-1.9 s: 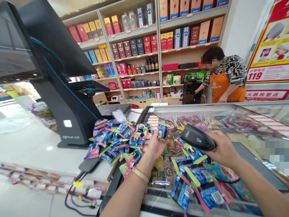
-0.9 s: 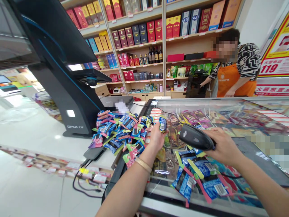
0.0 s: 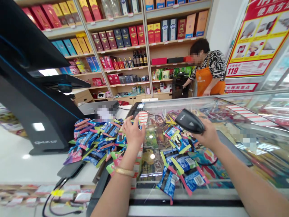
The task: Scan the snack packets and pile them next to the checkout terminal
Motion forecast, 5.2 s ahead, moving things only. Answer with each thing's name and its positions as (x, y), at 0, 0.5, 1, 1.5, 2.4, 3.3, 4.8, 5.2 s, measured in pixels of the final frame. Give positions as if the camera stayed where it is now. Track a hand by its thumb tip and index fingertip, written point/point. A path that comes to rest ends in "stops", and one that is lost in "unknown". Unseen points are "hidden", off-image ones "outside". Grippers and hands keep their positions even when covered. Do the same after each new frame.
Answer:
black barcode scanner: (190, 122) (188, 121) (189, 122) (184, 131) (179, 135) (188, 122) (178, 132) (178, 131)
blue snack packet: (178, 140) (180, 142) (172, 134) (143, 128) (146, 127) (140, 129) hidden hidden
blue snack packet: (171, 156) (171, 156) (171, 156) (171, 156) (171, 156) (171, 156) (154, 125) (152, 124)
left hand: (142, 125)/(140, 116) (188, 152)/(182, 132) (174, 141)/(169, 127) (136, 122)/(143, 120) (143, 123)/(144, 118) (147, 150)/(148, 143) (156, 131)/(152, 118) (157, 130)/(150, 118)
right hand: (189, 129)/(188, 124) (189, 129)/(189, 125) (189, 130)/(189, 124) (185, 137)/(183, 133) (183, 141)/(178, 137) (188, 130)/(188, 127) (182, 139)/(180, 136) (182, 138)/(181, 136)

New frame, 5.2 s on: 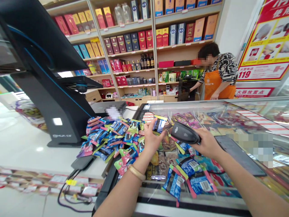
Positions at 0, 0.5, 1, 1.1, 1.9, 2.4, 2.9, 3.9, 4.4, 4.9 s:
black barcode scanner: (185, 133) (188, 131) (188, 129) (188, 129) (189, 125) (185, 136) (184, 137) (194, 130) (199, 124) (205, 119)
blue snack packet: (159, 125) (158, 126) (140, 136) (140, 135) hidden hidden hidden hidden hidden hidden
blue snack packet: (174, 183) (174, 183) (174, 183) (174, 183) (166, 158) (158, 131) (159, 133) (123, 123) hidden hidden
left hand: (163, 131)/(157, 119) (158, 132)/(157, 119) (138, 141)/(140, 132) (138, 139)/(141, 132) (167, 165)/(164, 149) (161, 136)/(158, 130) (163, 138)/(160, 132) (122, 122)/(123, 115) (136, 121)/(133, 111) (198, 155)/(191, 143)
right hand: (189, 140)/(187, 138) (190, 138)/(189, 133) (188, 138)/(189, 132) (188, 137)/(189, 132) (189, 135)/(190, 128) (190, 142)/(185, 135) (191, 144)/(184, 137) (196, 137)/(195, 131) (198, 132)/(199, 127) (207, 128)/(206, 121)

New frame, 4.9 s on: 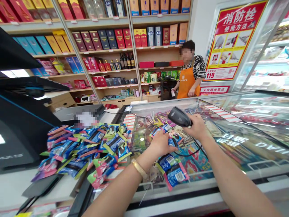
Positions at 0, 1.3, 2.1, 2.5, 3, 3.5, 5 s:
black barcode scanner: (179, 117) (165, 132) (174, 125) (174, 123) (181, 116) (179, 117) (171, 129)
blue snack packet: (171, 142) (136, 128) (78, 125) hidden hidden hidden hidden
blue snack packet: (168, 162) (168, 162) (168, 162) (168, 162) (168, 162) (160, 148) (138, 127)
left hand: (176, 151)/(170, 140) (139, 130)/(132, 131) (78, 129)/(82, 123) (85, 125)/(88, 116) (171, 168)/(162, 155) (160, 155)/(159, 145) (137, 132)/(132, 125)
right hand: (182, 124)/(181, 118) (168, 138)/(165, 134) (174, 134)/(177, 129) (174, 130)/(177, 128) (182, 124)/(182, 119) (181, 124)/(181, 120) (170, 136)/(171, 133)

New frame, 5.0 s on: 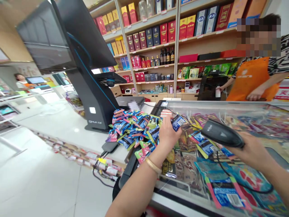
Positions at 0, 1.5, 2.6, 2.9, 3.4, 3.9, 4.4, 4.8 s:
black barcode scanner: (222, 134) (248, 120) (210, 137) (209, 138) (225, 132) (245, 123) (254, 120) (244, 123)
blue snack packet: (227, 194) (226, 187) (175, 123) (176, 123) (176, 122) (147, 114) hidden hidden
left hand: (177, 127)/(173, 119) (221, 204)/(216, 178) (177, 129)/(173, 118) (178, 130)/(173, 118) (177, 127)/(175, 120) (151, 114)/(144, 113) (207, 149)/(199, 137) (202, 151)/(200, 142)
right hand: (220, 142)/(221, 140) (249, 130)/(250, 124) (215, 146)/(211, 140) (215, 146)/(211, 141) (226, 139)/(225, 134) (246, 133)/(248, 129) (254, 130)/(257, 127) (246, 132)/(247, 127)

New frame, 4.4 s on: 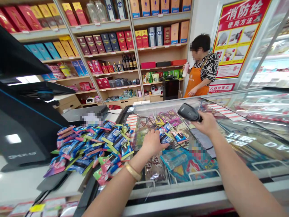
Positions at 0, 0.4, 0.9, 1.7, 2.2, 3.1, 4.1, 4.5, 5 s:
black barcode scanner: (189, 113) (185, 116) (174, 123) (170, 128) (178, 122) (187, 114) (184, 115) (171, 126) (165, 131)
blue snack packet: (166, 139) (165, 140) (146, 124) (145, 124) (93, 120) hidden hidden hidden hidden
blue snack packet: (159, 134) (159, 134) (159, 134) (159, 134) (159, 134) (160, 131) (158, 128) (142, 128) (139, 128)
left hand: (166, 144)/(159, 135) (163, 147)/(161, 139) (146, 130)/(142, 122) (146, 130)/(141, 123) (96, 124)/(89, 119) (162, 131)/(160, 122) (158, 125)/(159, 127) (137, 126)/(141, 123) (135, 127)/(137, 125)
right hand: (190, 120)/(192, 117) (187, 122)/(187, 118) (176, 129)/(175, 126) (172, 134)/(171, 131) (179, 129)/(179, 125) (188, 121)/(188, 118) (184, 122)/(184, 119) (173, 133)/(172, 129) (166, 138)/(166, 136)

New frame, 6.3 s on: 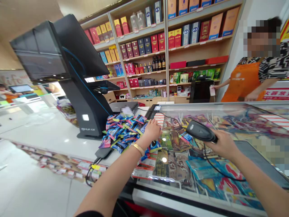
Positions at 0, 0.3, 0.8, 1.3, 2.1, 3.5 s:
black barcode scanner: (201, 132) (209, 125) (214, 121) (205, 130) (204, 131) (222, 119)
blue snack packet: (186, 137) (186, 137) (187, 134) (178, 124) (174, 124) hidden
left hand: (161, 131)/(161, 127) (171, 132)/(169, 124) (189, 139)/(184, 131) (177, 129)/(173, 121) (174, 128)/(170, 120) (197, 135)/(191, 124)
right hand: (204, 138)/(201, 134) (209, 133)/(209, 128) (214, 131)/(214, 126) (209, 137)/(206, 131) (206, 139)/(205, 134) (225, 128)/(226, 125)

